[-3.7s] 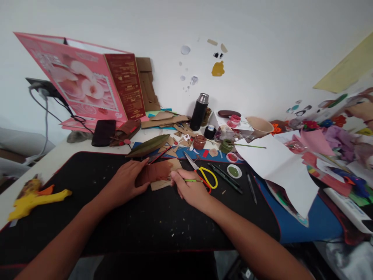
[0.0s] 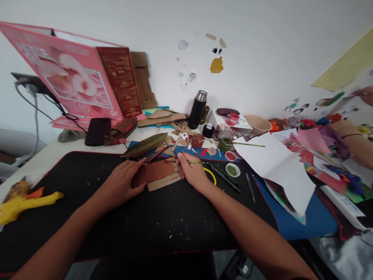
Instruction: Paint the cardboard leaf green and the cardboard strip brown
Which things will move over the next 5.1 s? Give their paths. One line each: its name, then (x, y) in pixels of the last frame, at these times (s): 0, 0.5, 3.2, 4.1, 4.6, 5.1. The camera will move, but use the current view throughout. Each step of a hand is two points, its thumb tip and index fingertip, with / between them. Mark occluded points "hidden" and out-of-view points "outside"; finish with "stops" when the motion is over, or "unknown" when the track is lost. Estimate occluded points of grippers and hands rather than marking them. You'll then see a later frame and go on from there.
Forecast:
green-handled paintbrush with brown tip: (185, 162) (191, 162) (200, 173) (193, 168) (189, 166) (191, 169)
right hand: (178, 153)/(177, 165) (184, 152)/(184, 164) (191, 162)/(190, 175) (187, 159)/(185, 171) stops

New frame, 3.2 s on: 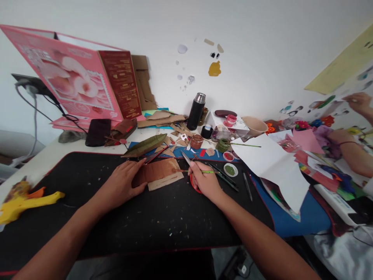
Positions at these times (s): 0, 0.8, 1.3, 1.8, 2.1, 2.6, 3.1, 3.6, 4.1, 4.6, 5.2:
green-handled paintbrush with brown tip: (198, 172) (192, 167) (188, 166) (190, 168) (191, 167) (195, 171) (183, 180) (180, 182) (192, 177) (201, 174) (192, 164)
right hand: (190, 161)/(189, 174) (186, 158)/(184, 170) (182, 157)/(182, 169) (183, 159)/(184, 171) (184, 158)/(185, 171) (188, 162)/(188, 175) (174, 169)/(176, 184) (170, 174)/(172, 188) (183, 167)/(184, 181) (194, 163)/(194, 176) (186, 155)/(185, 167)

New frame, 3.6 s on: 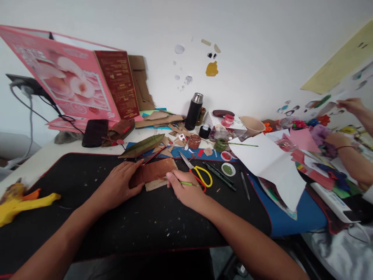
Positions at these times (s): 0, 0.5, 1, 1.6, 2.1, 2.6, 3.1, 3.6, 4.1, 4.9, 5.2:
green-handled paintbrush with brown tip: (178, 182) (190, 177) (200, 174) (191, 164) (189, 166) (185, 165) (184, 164) (181, 164) (185, 164) (189, 165) (195, 173)
right hand: (168, 174)/(170, 188) (181, 167)/(182, 181) (193, 163)/(192, 176) (184, 155)/(184, 167) (181, 157)/(182, 169) (177, 157)/(178, 169) (176, 155)/(177, 166) (174, 155)/(175, 167) (178, 155)/(179, 167) (183, 156)/(183, 168) (187, 163)/(188, 175)

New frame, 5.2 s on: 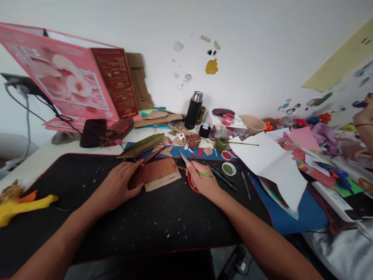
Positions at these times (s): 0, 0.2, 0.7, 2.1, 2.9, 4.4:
green-handled paintbrush with brown tip: (195, 173) (194, 171) (184, 165) (184, 170) (180, 178) (193, 169)
right hand: (187, 163)/(188, 175) (185, 161)/(186, 174) (176, 158)/(178, 169) (174, 161)/(176, 175) (168, 168)/(170, 182) (185, 159)/(186, 172)

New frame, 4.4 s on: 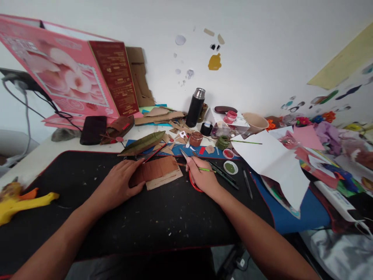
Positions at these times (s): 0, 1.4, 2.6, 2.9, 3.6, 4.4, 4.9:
green-handled paintbrush with brown tip: (195, 168) (191, 175) (176, 182) (182, 176) (181, 181) (180, 180) (193, 175)
right hand: (187, 158)/(187, 171) (183, 163)/(183, 178) (165, 170)/(168, 185) (172, 165)/(174, 179) (170, 170)/(173, 185) (170, 170)/(172, 185) (182, 164)/(184, 179)

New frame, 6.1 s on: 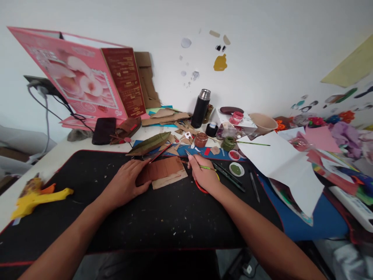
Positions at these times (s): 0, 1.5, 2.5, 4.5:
green-handled paintbrush with brown tip: (197, 166) (172, 179) (191, 173) (194, 179)
brown-painted cardboard strip: (160, 169) (160, 168) (158, 169) (166, 116)
left hand: (149, 179)/(151, 159) (149, 180)/(150, 157) (145, 181)/(148, 156) (159, 121)/(158, 105)
right hand: (189, 155)/(190, 168) (162, 169)/(165, 182) (182, 161)/(179, 174) (185, 166)/(183, 182)

